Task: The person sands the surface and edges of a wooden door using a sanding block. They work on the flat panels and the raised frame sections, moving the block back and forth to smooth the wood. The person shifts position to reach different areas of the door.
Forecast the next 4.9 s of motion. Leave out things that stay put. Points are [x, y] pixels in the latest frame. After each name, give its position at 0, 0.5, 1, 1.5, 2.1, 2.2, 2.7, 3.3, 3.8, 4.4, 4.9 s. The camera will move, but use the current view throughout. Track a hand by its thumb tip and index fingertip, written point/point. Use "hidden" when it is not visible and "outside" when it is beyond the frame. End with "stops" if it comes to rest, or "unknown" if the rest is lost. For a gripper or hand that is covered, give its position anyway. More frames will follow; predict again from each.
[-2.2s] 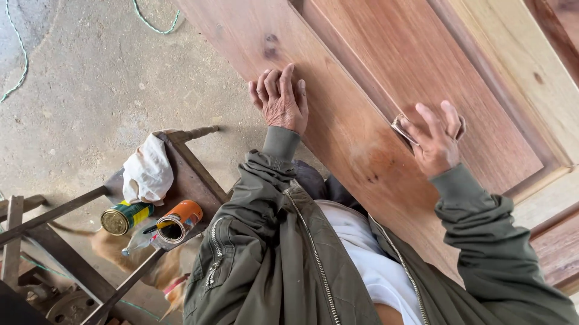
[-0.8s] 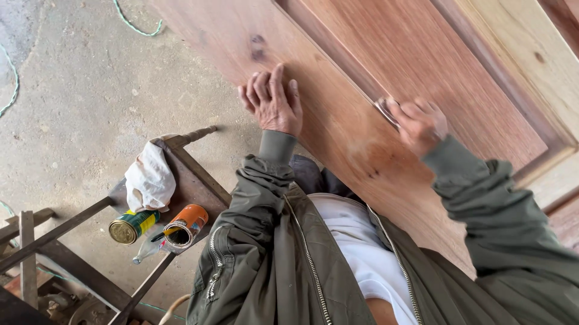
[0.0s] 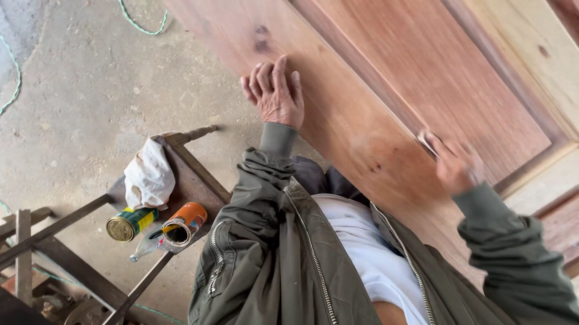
folded sandpaper: [428, 143] [317, 23] [426, 140] [377, 83] [405, 114] [447, 158] [302, 8] [490, 193] [539, 234] [532, 242] [480, 183]
left hand: [296, 73]/[284, 58] [293, 70]/[280, 53] [297, 71]/[284, 55] [297, 67]/[282, 48] [297, 70]/[279, 52] [298, 69]/[282, 52] [293, 67]/[279, 49] [313, 37]/[289, 6] [426, 114]/[401, 73] [479, 221]/[500, 195] [380, 120]/[394, 89]
right hand: [445, 146]/[428, 133] [336, 30]/[318, 10] [447, 143]/[425, 127] [393, 92]/[377, 76] [427, 123]/[405, 101] [462, 165]/[444, 146] [321, 19]/[311, 10] [508, 199]/[488, 183] [539, 236]/[543, 225] [529, 241]/[536, 233] [497, 194]/[487, 179]

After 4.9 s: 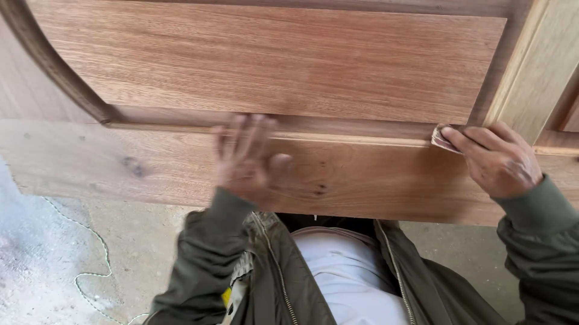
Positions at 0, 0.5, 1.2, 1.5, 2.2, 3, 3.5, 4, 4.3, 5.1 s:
folded sandpaper: [445, 138] [413, 137] [427, 140] [356, 137] [126, 125] [352, 135] [309, 123] [263, 129] [269, 121] [100, 102]
left hand: [285, 157]/[273, 121] [187, 137]/[157, 116] [165, 156]/[123, 148] [142, 165]/[99, 174] [128, 177]/[90, 178] [144, 150]/[105, 138] [252, 147]/[207, 123] [163, 163]/[123, 161] [158, 167]/[120, 164] [153, 168]/[113, 162]
right hand: [474, 138]/[448, 130] [440, 136]/[421, 128] [459, 132]/[423, 130] [374, 128]/[352, 126] [143, 117]/[114, 116] [376, 139]/[343, 129] [328, 131]/[297, 115] [268, 133]/[245, 110] [265, 123]/[265, 121] [104, 103]/[107, 103]

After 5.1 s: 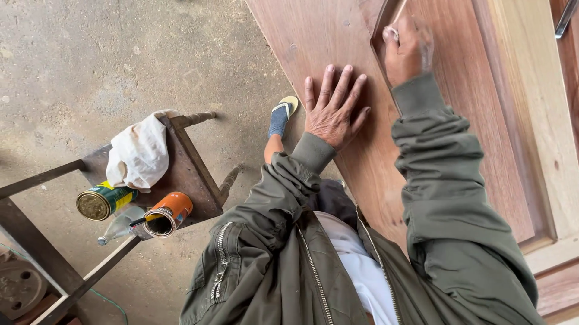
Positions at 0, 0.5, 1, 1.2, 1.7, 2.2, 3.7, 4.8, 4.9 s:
folded sandpaper: [393, 34] [394, 49] [466, 229] [468, 235] [473, 244] [421, 114] [473, 324] outside outside
left hand: [368, 108]/[363, 76] [367, 107]/[363, 77] [372, 109]/[367, 77] [375, 108]/[373, 81] [377, 108]/[373, 80] [376, 107]/[369, 75] [475, 244]/[515, 232] [478, 146]/[514, 106] [481, 149]/[517, 109]
right hand: [392, 37]/[398, 43] [396, 51]/[399, 53] [464, 221]/[463, 222] [471, 228]/[468, 224] [477, 238]/[473, 237] [423, 108]/[423, 116] [472, 320]/[473, 323] outside outside

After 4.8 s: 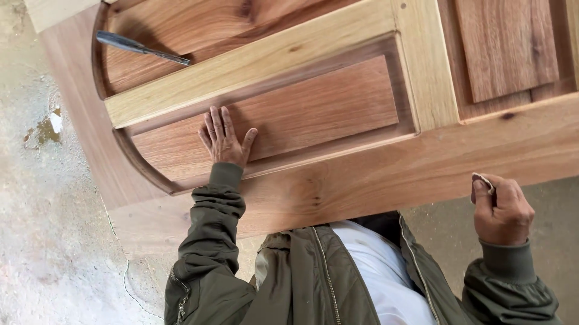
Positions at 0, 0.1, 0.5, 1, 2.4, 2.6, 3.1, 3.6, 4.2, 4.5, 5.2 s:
folded sandpaper: [483, 186] [475, 182] [455, 161] [455, 165] [284, 161] [277, 194] [359, 135] [257, 182] [288, 169] [267, 179] [293, 157]
left hand: [254, 131]/[223, 109] [259, 127]/[223, 109] [269, 118]/[233, 97] [385, 85]/[354, 52] [254, 195]/[236, 181] [279, 199]/[277, 195] [262, 201]/[245, 178] [215, 196]/[190, 188] [210, 195]/[188, 188] stops
right hand: [481, 179]/[483, 180] [478, 177]/[477, 175] [463, 151]/[465, 152] [456, 152]/[455, 162] [287, 162]/[279, 160] [270, 205]/[265, 198] [365, 134]/[355, 130] [267, 181]/[258, 188] [295, 172]/[287, 166] [282, 178]/[264, 179] [292, 155]/[298, 153]

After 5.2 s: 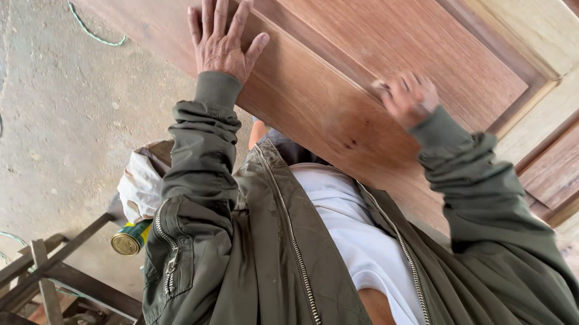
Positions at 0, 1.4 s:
folded sandpaper: [381, 87] [434, 123]
right hand: [382, 85]/[390, 89] [441, 124]/[436, 123]

